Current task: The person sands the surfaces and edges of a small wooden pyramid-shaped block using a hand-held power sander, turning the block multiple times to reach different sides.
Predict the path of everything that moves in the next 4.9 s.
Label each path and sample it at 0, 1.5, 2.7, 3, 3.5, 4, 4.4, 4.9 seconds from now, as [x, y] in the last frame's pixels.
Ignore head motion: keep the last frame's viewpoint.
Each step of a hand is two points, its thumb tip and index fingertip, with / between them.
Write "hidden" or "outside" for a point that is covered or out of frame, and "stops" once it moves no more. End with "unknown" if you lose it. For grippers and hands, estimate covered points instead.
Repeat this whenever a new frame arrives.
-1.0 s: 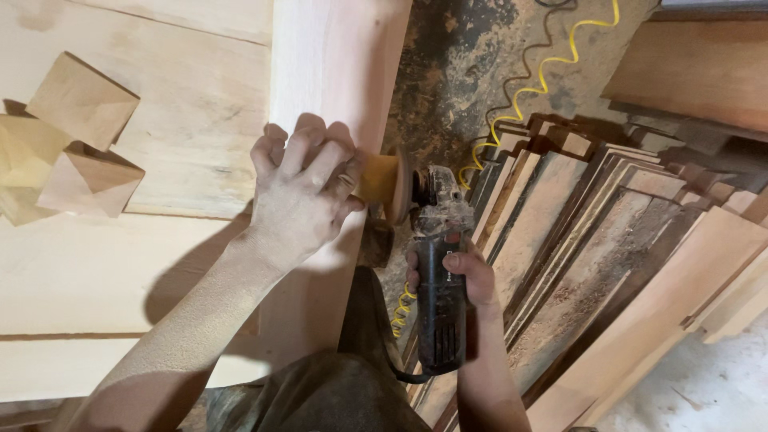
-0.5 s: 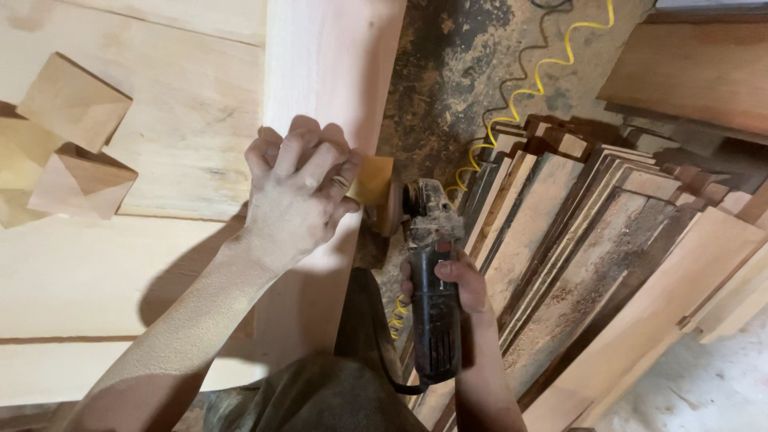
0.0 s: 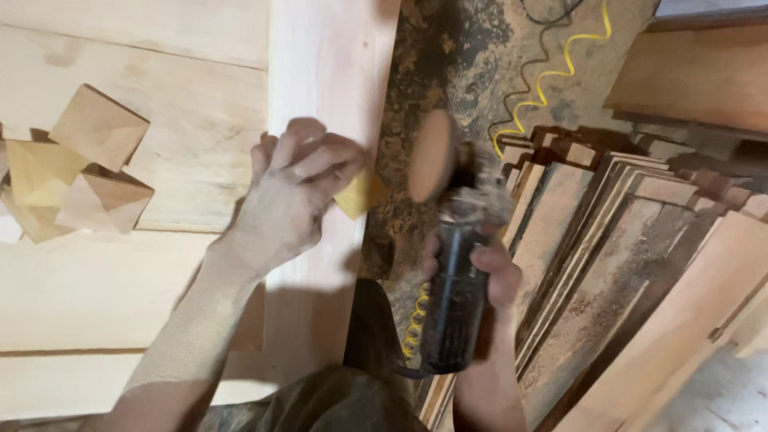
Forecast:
left hand: [326, 203]/[364, 160] [354, 212]/[367, 163] [378, 200]/[340, 140] [367, 213]/[369, 160] [366, 219]/[375, 166] [365, 220]/[371, 168] [366, 220]/[372, 168] [340, 203]/[376, 175]
right hand: [476, 252]/[441, 223] [451, 263]/[427, 248] [485, 255]/[459, 229] [458, 269]/[433, 249] [448, 274]/[427, 249] [452, 258]/[431, 239] [445, 271]/[426, 248] [482, 240]/[458, 206]

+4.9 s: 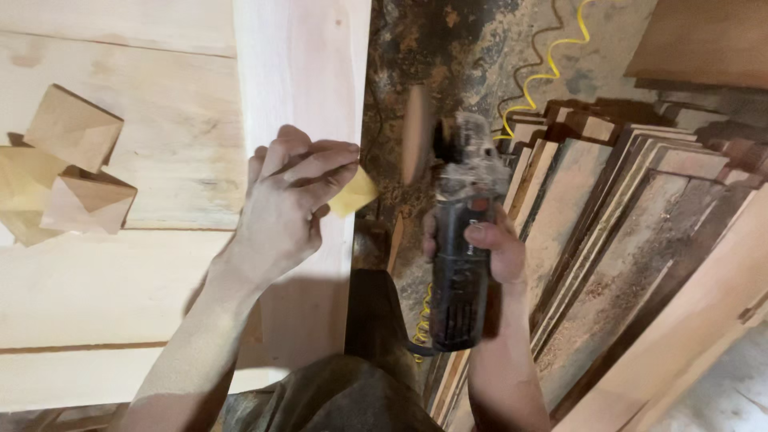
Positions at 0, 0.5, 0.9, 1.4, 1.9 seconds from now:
left hand: [322, 202]/[356, 172] [356, 210]/[352, 176] [362, 213]/[362, 180] [363, 248]/[352, 223] [259, 344]/[213, 313]
right hand: [468, 232]/[445, 197] [451, 264]/[432, 235] [441, 269]/[420, 245] [542, 270]/[489, 247] [550, 332]/[500, 308]

